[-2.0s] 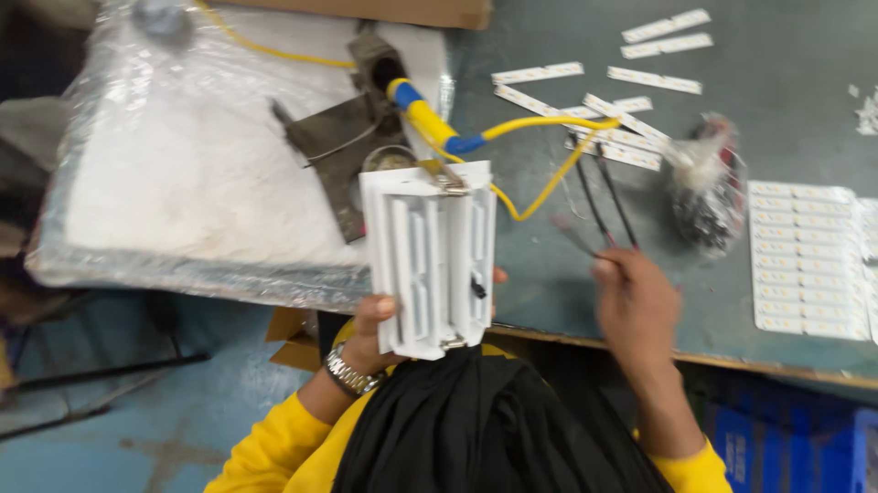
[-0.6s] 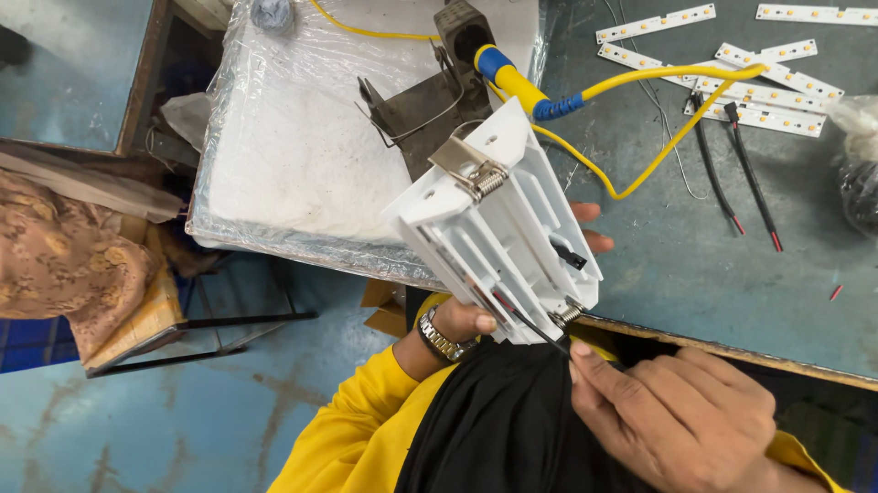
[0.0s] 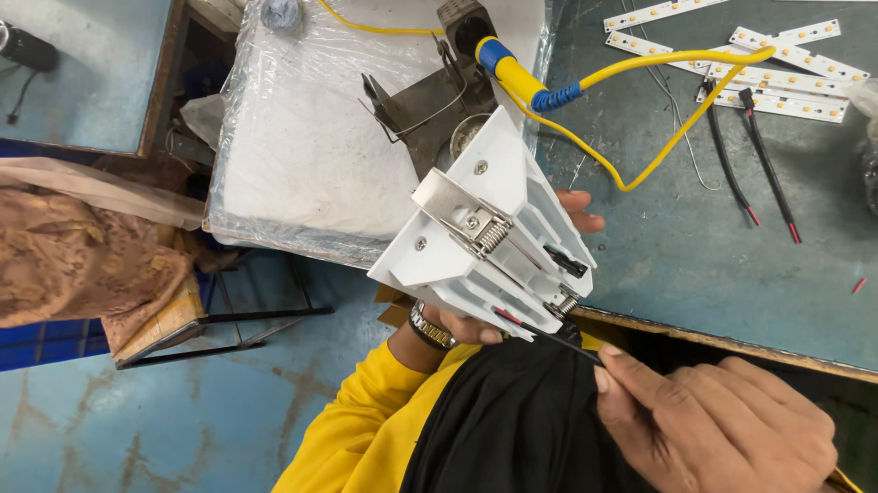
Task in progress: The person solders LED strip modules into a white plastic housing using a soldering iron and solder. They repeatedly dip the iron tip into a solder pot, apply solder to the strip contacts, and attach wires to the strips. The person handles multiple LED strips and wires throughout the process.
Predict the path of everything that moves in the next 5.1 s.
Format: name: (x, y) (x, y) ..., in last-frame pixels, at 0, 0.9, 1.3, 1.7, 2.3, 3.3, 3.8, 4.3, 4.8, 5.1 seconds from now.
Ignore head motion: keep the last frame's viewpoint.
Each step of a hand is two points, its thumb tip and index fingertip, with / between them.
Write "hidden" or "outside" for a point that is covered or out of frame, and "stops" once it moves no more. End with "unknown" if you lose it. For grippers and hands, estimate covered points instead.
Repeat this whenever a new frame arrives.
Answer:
white plastic light housing: (487, 233) (480, 250) (475, 250) (476, 251) (468, 252) (472, 251) (480, 254) (490, 247) (515, 234) (525, 216)
black wire with red tip: (556, 338) (550, 342) (550, 336) (542, 362) (534, 350) (533, 339) (535, 338) (523, 323) (539, 320) (575, 317)
black wire with red tip: (564, 260) (561, 270) (561, 269) (561, 272) (553, 266) (549, 262) (553, 265) (570, 260) (592, 256) (605, 232)
left hand: (484, 340)/(555, 189) (477, 349)/(550, 196) (486, 349)/(546, 194) (480, 351)/(549, 198) (478, 347)/(542, 195) (483, 345)/(533, 190) (482, 353)/(536, 195) (497, 340)/(541, 208) (514, 323)/(547, 269) (533, 305)/(557, 249)
right hand: (606, 363)/(624, 350) (604, 372)/(621, 355) (619, 375)/(634, 359) (588, 407)/(605, 398) (572, 384)/(581, 368) (607, 364)/(571, 338) (614, 363)/(574, 338) (568, 342)/(562, 334) (571, 371)/(583, 336) (635, 349)/(647, 351)

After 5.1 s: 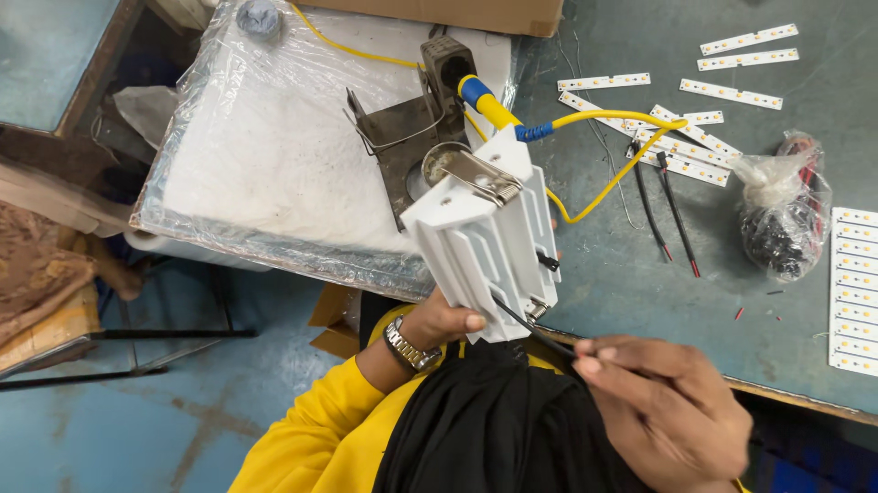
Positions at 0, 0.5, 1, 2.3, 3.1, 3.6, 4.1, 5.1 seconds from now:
white plastic light housing: (484, 236) (533, 244) (505, 258) (416, 257) stops
black wire with red tip: (528, 326) (548, 308) (424, 263) (424, 289) (423, 264) (463, 263) (473, 250) (471, 263)
black wire with red tip: (547, 260) (567, 272) (441, 208) (431, 206) (419, 213) (327, 238) (331, 232) (331, 232)
left hand: (482, 323)/(504, 273) (513, 296)/(544, 275) (506, 314)/(497, 223) (427, 296)/(438, 249) (431, 233)/(441, 222) (465, 278)/(483, 271) (469, 253)/(481, 254) (469, 273)/(490, 244)
right hand: (578, 356)/(590, 355) (571, 320)/(563, 309) (603, 245)/(603, 226) (482, 206)/(479, 208) (475, 206)/(474, 208) (391, 235)/(385, 224) (468, 198)/(475, 124) (456, 204)/(465, 127)

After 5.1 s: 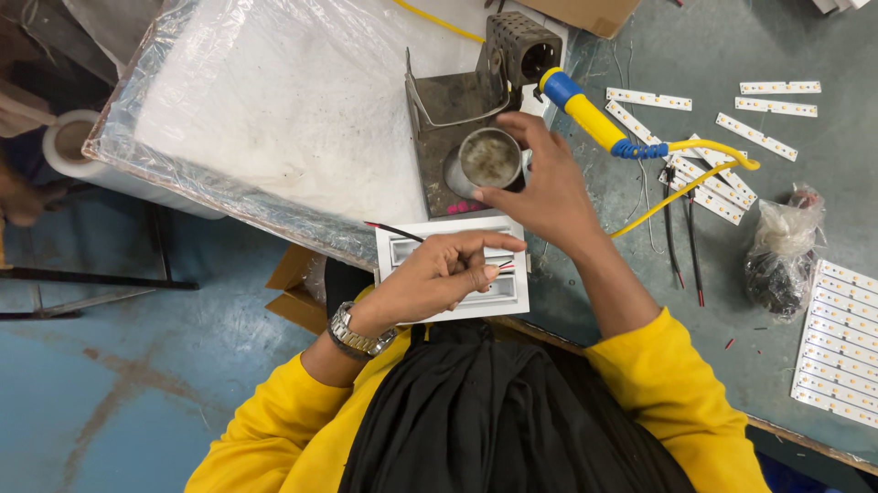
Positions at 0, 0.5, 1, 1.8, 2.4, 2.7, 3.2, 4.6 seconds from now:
black wire with red tip: (494, 267) (501, 244) (492, 260) (495, 290) (495, 293) (493, 294) (496, 291) (496, 286)
round metal flux tin: (490, 159) (584, 216) (594, 245) (566, 289) (551, 286) (546, 288) (557, 283) (569, 290)
left hand: (491, 277)/(517, 250) (515, 259)/(515, 232) (511, 268)/(514, 264) (507, 292)/(499, 293) (512, 297)/(495, 299) (512, 298)/(494, 297) (509, 295)/(494, 296) (508, 294)/(499, 291)
right hand: (482, 200)/(508, 122) (571, 255)/(622, 183) (572, 283)/(640, 220) (549, 328)/(621, 283) (539, 322)/(600, 286) (535, 322)/(595, 285) (542, 319)/(605, 282) (548, 325)/(626, 280)

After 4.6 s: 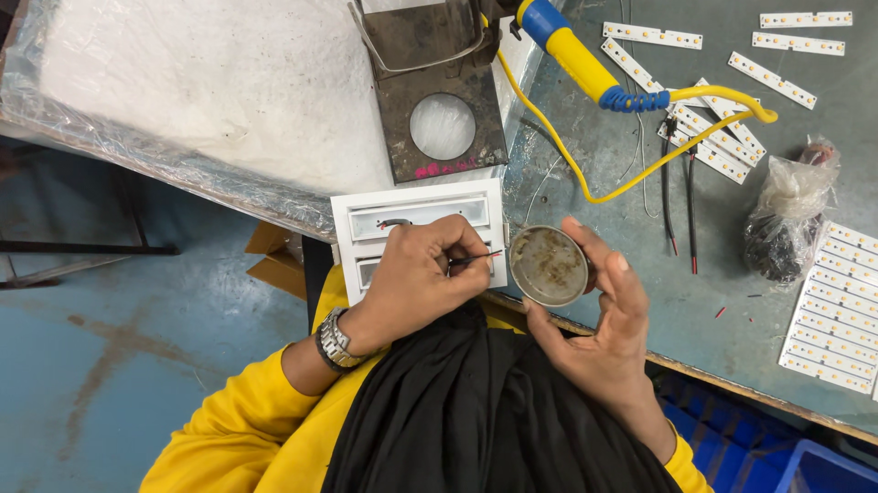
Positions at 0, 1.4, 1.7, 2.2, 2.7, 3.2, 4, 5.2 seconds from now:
white plastic light housing: (420, 240) (420, 240) (420, 240) (420, 240) (420, 240) (434, 225) (459, 235) (459, 235)
black wire with red tip: (472, 257) (476, 257) (469, 259) (437, 251) hidden hidden (434, 249) (461, 244)
round metal flux tin: (549, 264) (536, 278) (564, 262) (449, 119) (457, 112) stops
left hand: (484, 266)/(475, 262) (491, 262)/(475, 259) (484, 265)/(471, 261) (444, 252)/(433, 255) (428, 221)/(424, 223) (424, 227)/(416, 228) (415, 232)/(409, 229) (458, 226)/(454, 225)
right hand: (528, 299)/(612, 255) (529, 304)/(581, 278) (539, 294)/(629, 238) (443, 158)/(479, 63) (516, 200)/(535, 137) (490, 226)/(489, 178) outside (646, 38)/(654, 3)

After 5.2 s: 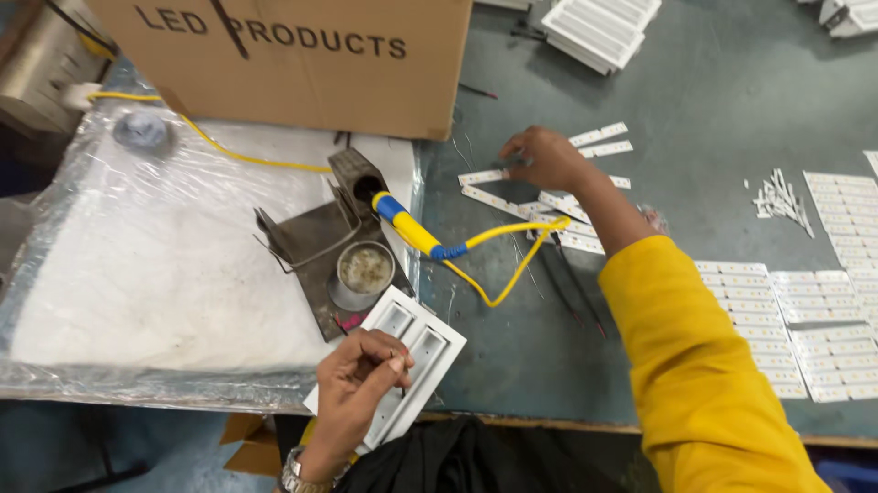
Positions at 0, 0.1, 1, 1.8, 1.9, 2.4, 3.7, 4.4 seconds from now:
white LED strip: (494, 175) (494, 174) (657, 333) (433, 324) (422, 332) (417, 341) (434, 398) (422, 382)
left hand: (394, 360)/(390, 361) (394, 358)/(390, 359) (413, 346)/(409, 347) (398, 382)/(400, 372) (393, 388)/(394, 382) (410, 387)/(409, 380) (392, 392)/(393, 385) (405, 411)/(401, 399)
right hand: (497, 175)/(493, 153) (489, 180)/(489, 158) (667, 331)/(679, 313) (436, 324)/(432, 308) (425, 331)/(420, 313) (447, 328)/(434, 304) (488, 383)/(479, 368) (463, 374)/(453, 361)

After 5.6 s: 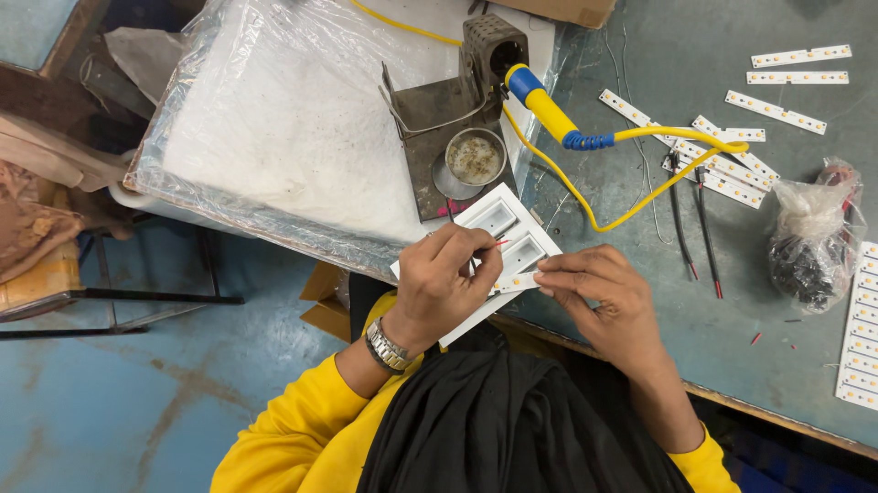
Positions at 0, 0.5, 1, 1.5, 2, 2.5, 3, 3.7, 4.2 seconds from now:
black wire with red tip: (488, 246) (487, 261) (491, 275) (492, 269) (488, 271) (493, 270) (493, 269) (493, 268) (487, 271)
yellow and blue soldering iron: (546, 111) (546, 111) (546, 111) (546, 111) (546, 111) (546, 111) (546, 111) (595, 91) (869, 245)
left hand: (494, 246)/(488, 241) (497, 263)/(497, 251) (491, 313)/(494, 303) (488, 306)/(488, 295) (486, 315)/(488, 299) (487, 311)/(488, 295) (487, 309)/(488, 294) (487, 308)/(488, 295) (480, 316)/(482, 298)
right hand: (544, 289)/(539, 271) (545, 290)/(540, 274) (547, 295)/(543, 280) (545, 297)/(542, 281) (544, 297)/(540, 283) (541, 299)/(539, 282) (580, 275)/(585, 261) (550, 82)/(571, 76) outside

